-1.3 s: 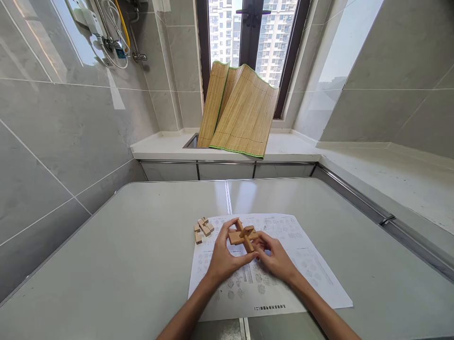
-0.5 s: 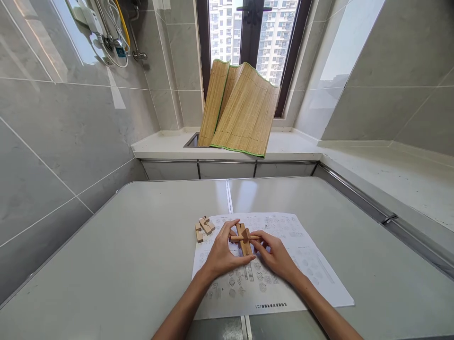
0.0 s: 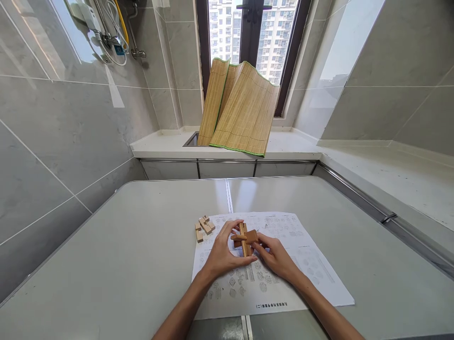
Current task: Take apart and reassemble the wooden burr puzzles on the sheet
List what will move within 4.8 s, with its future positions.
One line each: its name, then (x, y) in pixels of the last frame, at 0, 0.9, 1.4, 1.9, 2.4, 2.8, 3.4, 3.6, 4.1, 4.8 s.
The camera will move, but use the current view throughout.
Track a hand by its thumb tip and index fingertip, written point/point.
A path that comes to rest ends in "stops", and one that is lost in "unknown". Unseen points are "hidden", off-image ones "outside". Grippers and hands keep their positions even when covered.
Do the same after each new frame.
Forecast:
flat wooden slat with closed slot: (240, 237) (240, 240) (244, 241) (244, 241) (244, 241) (244, 240) (237, 231) (236, 229) (235, 230) (238, 234)
flat wooden slat with side notch: (249, 237) (247, 240) (244, 245) (244, 247) (246, 248) (256, 225) (251, 235) stops
left hand: (256, 259)/(245, 223) (258, 259)/(244, 219) (249, 254)/(246, 224) (251, 256)/(242, 221) (253, 257)/(243, 222) (252, 253)/(238, 219) (248, 240)/(248, 231) (242, 233)/(247, 229) (240, 232)/(246, 228) (249, 242)/(253, 233)
right hand: (253, 243)/(247, 245) (252, 245)/(246, 245) (254, 239)/(254, 249) (255, 241)/(258, 253) (260, 240)/(262, 250) (267, 225)/(268, 236) (253, 238)/(253, 241) (254, 237)/(252, 236) (259, 232)/(258, 237) (248, 250)/(247, 251)

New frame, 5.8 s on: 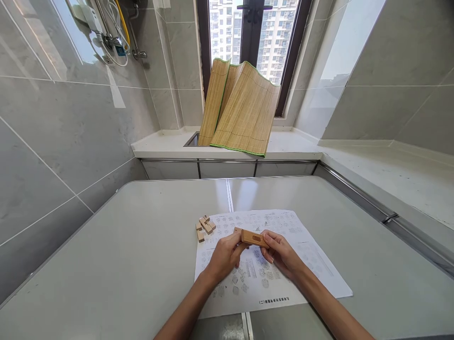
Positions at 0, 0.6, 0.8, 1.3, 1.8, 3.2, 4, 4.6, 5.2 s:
flat wooden slat with closed slot: (255, 239) (257, 223) (255, 224) (251, 229) (247, 233) (213, 240) (210, 241) stops
flat wooden slat with side notch: (251, 237) (251, 237) (251, 237) (251, 237) (247, 241) (215, 252) (209, 256) stops
flat wooden slat with side notch: (240, 234) (242, 232) (245, 234) (249, 252) (248, 252) (218, 264) (215, 268) stops
chunky notched wooden block: (200, 232) (200, 232) (200, 232) (200, 232) (200, 232) (200, 232) hidden hidden (249, 290)
chunky notched wooden block: (206, 226) (206, 226) (206, 226) (206, 226) (206, 226) (206, 226) (205, 223) (240, 273) (259, 288)
chunky notched wooden block: (211, 223) (211, 223) (211, 223) (211, 223) (211, 223) (211, 223) (210, 223) (247, 269) (268, 288)
left hand: (247, 241)/(248, 251) (239, 234)/(242, 234) (245, 241)/(245, 241) (249, 249)/(245, 251) (247, 247)/(241, 235) (208, 234)/(198, 223) (215, 223)/(204, 215) (253, 280)/(244, 253) (273, 318)/(260, 265)
right hand: (263, 235)/(265, 246) (267, 225)/(265, 229) (265, 226)/(264, 231) (261, 230)/(256, 228) (259, 233)/(251, 231) (260, 236)/(254, 234) (261, 235)/(255, 234) (263, 236)/(258, 234) (275, 305)/(270, 286)

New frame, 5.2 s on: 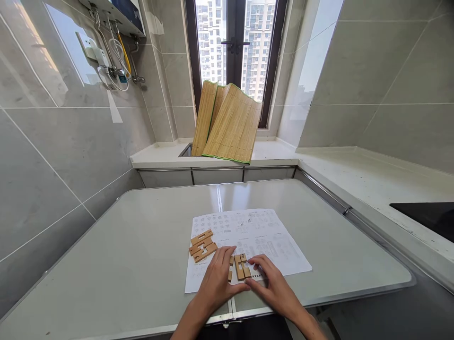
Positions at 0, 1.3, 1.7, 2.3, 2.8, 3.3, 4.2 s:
chunky notched wooden block: (231, 267) (233, 264) (229, 266) (223, 286) (219, 286) (218, 288) (225, 279)
chunky notched wooden block: (245, 265) (258, 255) (247, 264) (229, 287) (228, 289) (224, 283) (230, 282)
left hand: (249, 288)/(240, 250) (239, 277)/(230, 252) (228, 274)/(227, 255) (220, 285)/(235, 271) (221, 287)/(232, 267) (217, 291)/(234, 279) (225, 275)/(236, 269)
right hand: (250, 278)/(248, 266) (257, 268)/(254, 260) (250, 278)/(247, 259) (241, 300)/(217, 275) (234, 285)/(217, 280) (232, 298)/(214, 281) (233, 287)/(219, 267)

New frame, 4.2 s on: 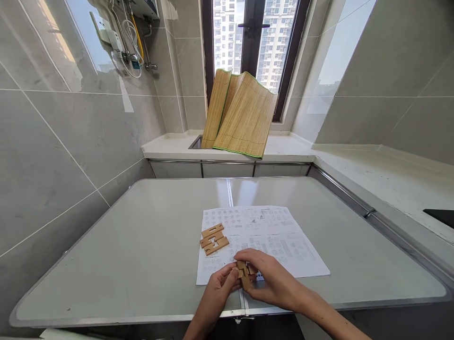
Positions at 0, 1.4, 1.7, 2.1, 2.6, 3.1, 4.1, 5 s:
chunky notched wooden block: (241, 274) (234, 246) (235, 245) (235, 244) (235, 244) (235, 244) (237, 241) (262, 253)
chunky notched wooden block: (251, 262) (251, 262) (251, 262) (250, 260) (247, 271) (249, 276) (229, 264) (231, 264)
chunky notched wooden block: (245, 277) (275, 260) (274, 260) (275, 257) (249, 270) (244, 268) (222, 259) (227, 258)
left hand: (239, 270)/(250, 264) (230, 252)/(226, 255) (254, 276)/(250, 248) (255, 276)/(248, 246) (249, 282)/(239, 258) (249, 288)/(242, 264) (236, 268)/(218, 258) (240, 271)/(222, 257)
right hand: (248, 282)/(233, 261) (273, 269)/(275, 247) (273, 269)/(274, 247) (272, 266)/(276, 245) (243, 282)/(253, 258) (237, 278)/(249, 257) (244, 245)/(243, 242) (253, 258)/(251, 259)

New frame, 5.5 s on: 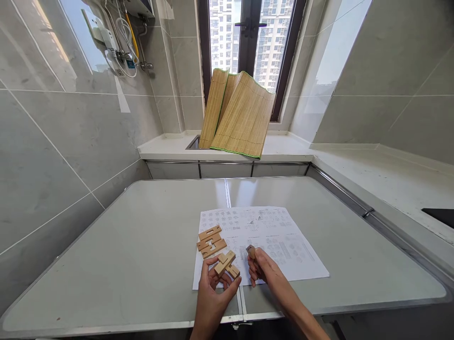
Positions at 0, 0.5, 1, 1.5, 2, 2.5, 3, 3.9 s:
chunky notched wooden block: (252, 253) (239, 262) (239, 266) (241, 274) (244, 277) (251, 279) (284, 214) (284, 208)
chunky notched wooden block: (230, 268) (236, 275) (237, 277) (244, 285) (246, 287) (253, 288) (284, 214) (284, 208)
chunky notched wooden block: (225, 263) (227, 269) (228, 268) (233, 272) (236, 275) (245, 279) (284, 214) (284, 208)
left hand: (238, 276)/(221, 262) (244, 282)/(226, 266) (245, 286)/(231, 264) (248, 294)/(238, 265) (251, 301)/(242, 266) (254, 303)/(244, 263) (249, 285)/(247, 277) (208, 252)/(202, 232)
right hand: (259, 249)/(248, 265) (245, 266)/(245, 271) (243, 270)/(242, 265) (248, 279)/(240, 273) (250, 274)/(246, 275) (255, 270)/(265, 290) (288, 211)/(291, 220) (242, 223)/(243, 228)

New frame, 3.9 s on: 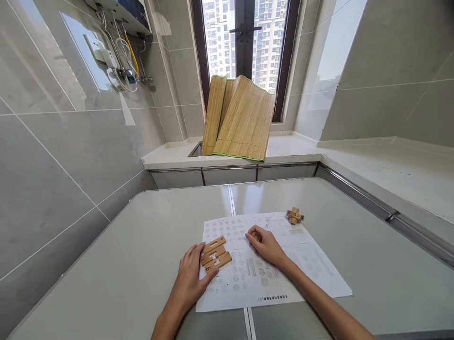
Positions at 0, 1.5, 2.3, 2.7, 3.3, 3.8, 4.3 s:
flat wooden slat with closed slot: (214, 245) (234, 220) (241, 220) (241, 221) (248, 228) (256, 220) (253, 222)
flat wooden slat with side notch: (214, 254) (247, 229) (247, 229) (245, 231) (242, 223) (253, 215) (249, 217)
flat wooden slat with side notch: (219, 263) (219, 263) (219, 263) (219, 263) (229, 249) (236, 239) (227, 224)
left hand: (212, 267)/(205, 244) (233, 223)/(236, 220) (238, 233)/(240, 218) (236, 230)/(241, 219) (242, 237)/(248, 227) (238, 240)/(232, 233) (230, 225)/(231, 230)
right hand: (247, 234)/(249, 239) (254, 226)/(249, 226) (250, 231)/(250, 229) (248, 233)/(243, 241) (247, 233)/(246, 241) (256, 223)/(254, 229) (253, 227)/(253, 233)

